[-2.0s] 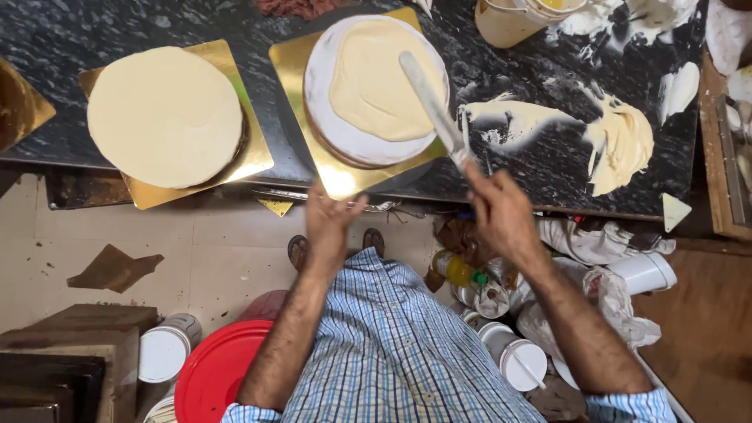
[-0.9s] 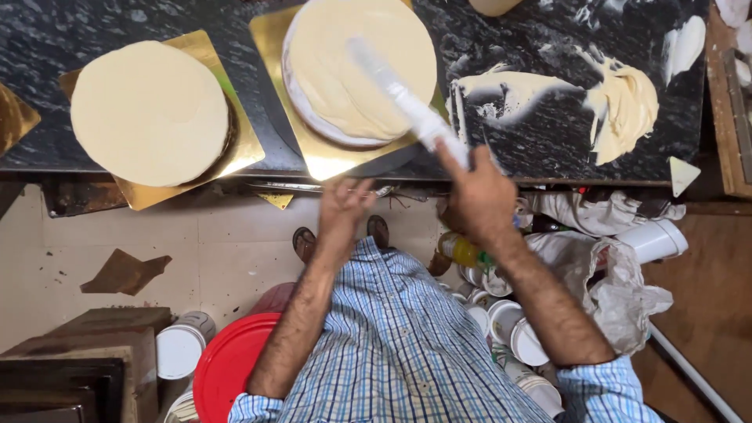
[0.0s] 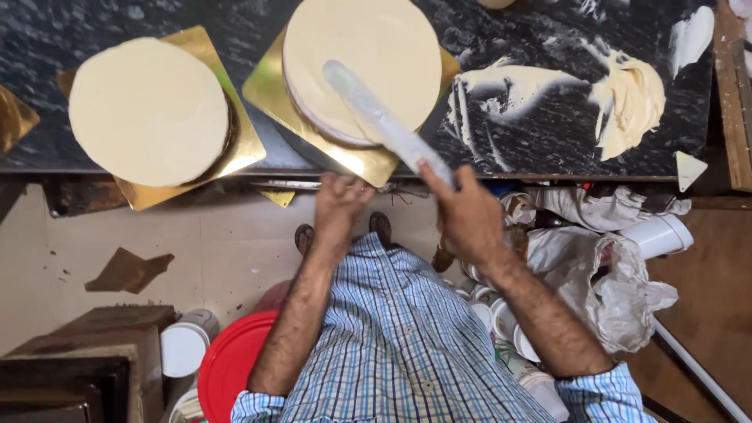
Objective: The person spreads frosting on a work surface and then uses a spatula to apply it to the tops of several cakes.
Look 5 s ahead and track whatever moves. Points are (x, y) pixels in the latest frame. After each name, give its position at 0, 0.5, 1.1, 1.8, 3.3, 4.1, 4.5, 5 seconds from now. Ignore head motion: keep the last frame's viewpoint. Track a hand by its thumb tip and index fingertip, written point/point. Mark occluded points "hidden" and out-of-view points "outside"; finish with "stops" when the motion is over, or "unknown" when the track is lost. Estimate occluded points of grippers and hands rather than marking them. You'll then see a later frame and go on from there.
metal icing spatula with blue handle: (402, 141) (430, 131) (429, 120) (401, 133) (602, 167) (597, 166) (526, 155) (587, 170)
round frosted cake on gold board: (361, 68) (366, 82) (358, 62) (357, 56) (357, 81) (366, 94) (364, 85) (361, 87)
black cake turntable: (353, 94) (358, 108) (350, 88) (351, 81) (369, 105) stops
left hand: (357, 195)/(327, 162) (360, 207)/(337, 176) (279, 131)/(274, 127) (394, 229)/(392, 183) (325, 160)/(315, 160) (325, 170)/(326, 163) (318, 162)/(325, 162) (326, 171)/(329, 162)
right hand: (443, 196)/(428, 162) (459, 192)/(444, 160) (456, 181)/(448, 150) (433, 199)/(425, 168) (576, 205)/(583, 177) (573, 201)/(572, 188) (546, 193)/(551, 164) (575, 195)/(590, 177)

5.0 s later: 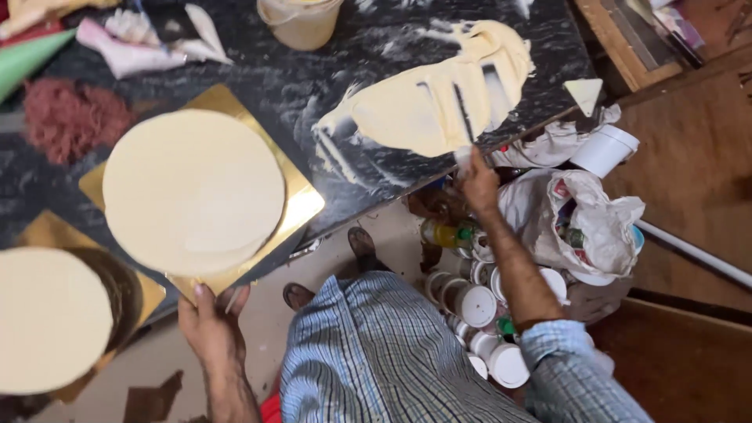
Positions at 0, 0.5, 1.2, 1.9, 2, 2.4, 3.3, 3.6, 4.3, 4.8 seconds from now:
metal icing spatula with blue handle: (464, 141) (405, 163) (402, 203) (437, 201) (452, 186) (283, 224) (189, 279) (322, 335) (480, 140) (464, 134)
round frosted cake on gold board: (195, 194) (198, 176) (168, 199) (222, 206) (223, 192) (226, 205) (215, 242) (213, 261) (198, 186) (200, 195)
black cake turntable: (217, 207) (212, 198) (196, 211) (242, 223) (236, 218) (218, 245) (198, 247) (186, 267) (224, 203) (221, 208)
left hand: (199, 287)/(204, 273) (197, 278)/(205, 263) (182, 299)/(188, 292) (158, 326)/(178, 303) (185, 324)/(203, 296) (289, 292)/(258, 273) (253, 289)/(216, 273) (214, 298)/(185, 284) (191, 272)/(184, 255) (200, 276)/(193, 260)
right hand: (466, 167)/(470, 145) (414, 183)/(412, 161) (429, 219)/(420, 210) (470, 220)/(458, 205) (483, 213)/(467, 196) (348, 255)/(292, 219) (185, 320)/(181, 281) (358, 360)/(313, 340) (502, 173)/(499, 156) (494, 156)/(476, 140)

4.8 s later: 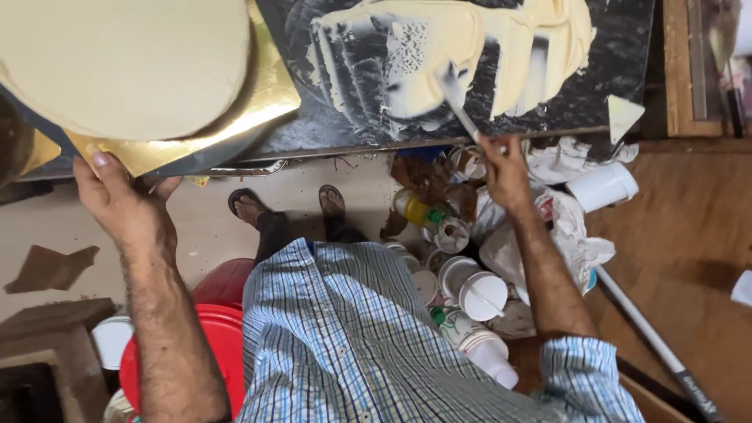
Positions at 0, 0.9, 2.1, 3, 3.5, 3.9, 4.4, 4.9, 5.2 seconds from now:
metal icing spatula with blue handle: (469, 125) (129, 191) (280, 300) (430, 193) (442, 204) (496, 231) (136, 151) (158, 128) (253, 276)
round frosted cake on gold board: (127, 49) (242, 115) (181, 142) (119, 109) (131, 103) (243, 138) (241, 134) (225, 136) (237, 156)
black cake turntable: (153, 80) (205, 138) (146, 160) (156, 129) (152, 128) (191, 167) (210, 133) (198, 131) (207, 155)
left hand: (91, 153)/(92, 129) (271, 242)/(254, 217) (178, 224)/(171, 200) (122, 232)/(126, 206) (114, 225)/(120, 196) (223, 240)/(212, 204) (261, 228)/(244, 191) (243, 222)/(230, 194) (225, 213)/(233, 185)
right hand: (486, 161)/(478, 137) (148, 270)/(99, 213) (333, 372)/(275, 324) (439, 210)/(439, 193) (455, 210)/(451, 192) (510, 264)/(506, 216) (145, 214)/(137, 165) (174, 188)/(160, 149) (276, 327)/(249, 282)

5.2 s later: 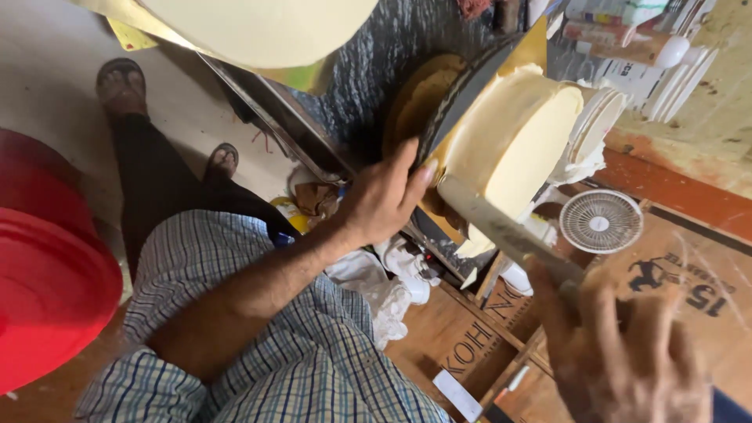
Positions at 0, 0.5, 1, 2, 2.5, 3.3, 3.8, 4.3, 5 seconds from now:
metal icing spatula with blue handle: (529, 249) (517, 272) (464, 240) (540, 283) (539, 178) (481, 263) (487, 238) (424, 221) (424, 178)
round frosted cake on gold board: (511, 147) (471, 126) (401, 35) (470, 124) (482, 160) (473, 162) (419, 106) (409, 76) (409, 73)
black cake turntable: (452, 115) (444, 135) (394, 64) (424, 128) (417, 130) (410, 133) (397, 120) (404, 101) (398, 90)
left hand: (425, 167)/(425, 145) (364, 129)/(354, 104) (330, 115)/(317, 76) (366, 172)/(352, 131) (401, 182)/(390, 186) (402, 152)/(391, 170) (333, 167)/(321, 138) (364, 163)/(345, 125) (350, 139)/(333, 104)
right hand: (572, 296)/(552, 255) (511, 299)/(517, 285) (460, 238)/(461, 242) (545, 303)/(546, 280) (603, 233)/(567, 187) (513, 307)/(512, 266) (469, 278)/(482, 253) (412, 247)/(425, 237) (411, 210)/(429, 193)

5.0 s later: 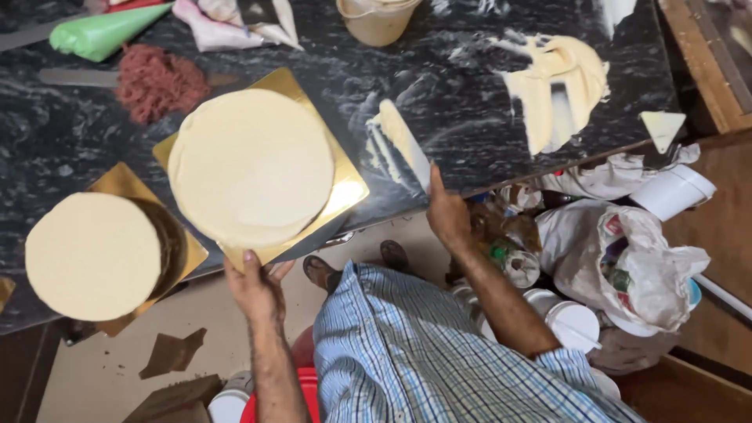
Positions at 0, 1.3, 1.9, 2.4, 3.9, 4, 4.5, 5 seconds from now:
metal icing spatula with blue handle: (416, 161) (525, 149) (516, 181) (260, 206) (533, 184) (551, 179) (494, 189) (508, 189)
round frosted cake on gold board: (253, 168) (245, 167) (256, 167) (275, 181) (305, 152) (269, 172) (238, 191) (244, 198)
black cake turntable: (261, 182) (268, 179) (272, 192) (256, 200) (307, 179) (281, 191) (266, 196) (265, 208)
left hand: (247, 251)/(237, 236) (237, 251)/(227, 238) (245, 253)/(233, 241) (290, 241)/(273, 221) (267, 246)/(262, 240) (245, 260)/(248, 243) (238, 280)/(230, 262) (240, 280)/(234, 260)
right hand: (435, 193)/(435, 165) (543, 182)/(538, 163) (532, 197)/(519, 184) (292, 223)/(251, 206) (557, 219)/(553, 198) (558, 197)/(558, 180) (505, 214)/(498, 191) (534, 209)/(523, 191)

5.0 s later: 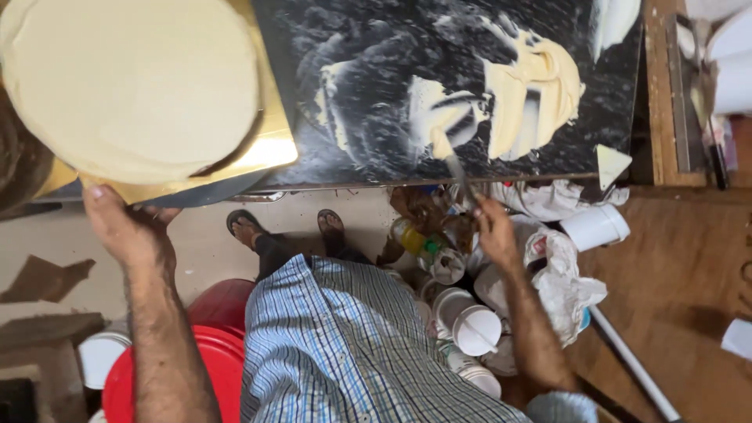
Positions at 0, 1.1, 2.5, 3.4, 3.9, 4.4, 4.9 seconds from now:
metal icing spatula with blue handle: (461, 182) (140, 136) (465, 155) (401, 159) (424, 144) (431, 196) (447, 200)
round frosted cake on gold board: (132, 80) (255, 121) (198, 51) (176, 49) (184, 56) (169, 46) (149, 89)
black cake turntable: (162, 106) (236, 143) (213, 84) (193, 76) (192, 78) (194, 75) (171, 112)
left hand: (92, 188)/(98, 161) (275, 234)/(263, 207) (161, 171)/(156, 158) (146, 157)/(142, 134) (137, 165)/(132, 144) (130, 157)/(121, 133) (117, 177)/(112, 156)
right hand: (479, 211)/(475, 189) (117, 160)/(133, 133) (475, 203)/(475, 167) (401, 191)/(414, 168) (405, 171)/(419, 165) (439, 222)/(440, 201) (455, 208)/(447, 196)

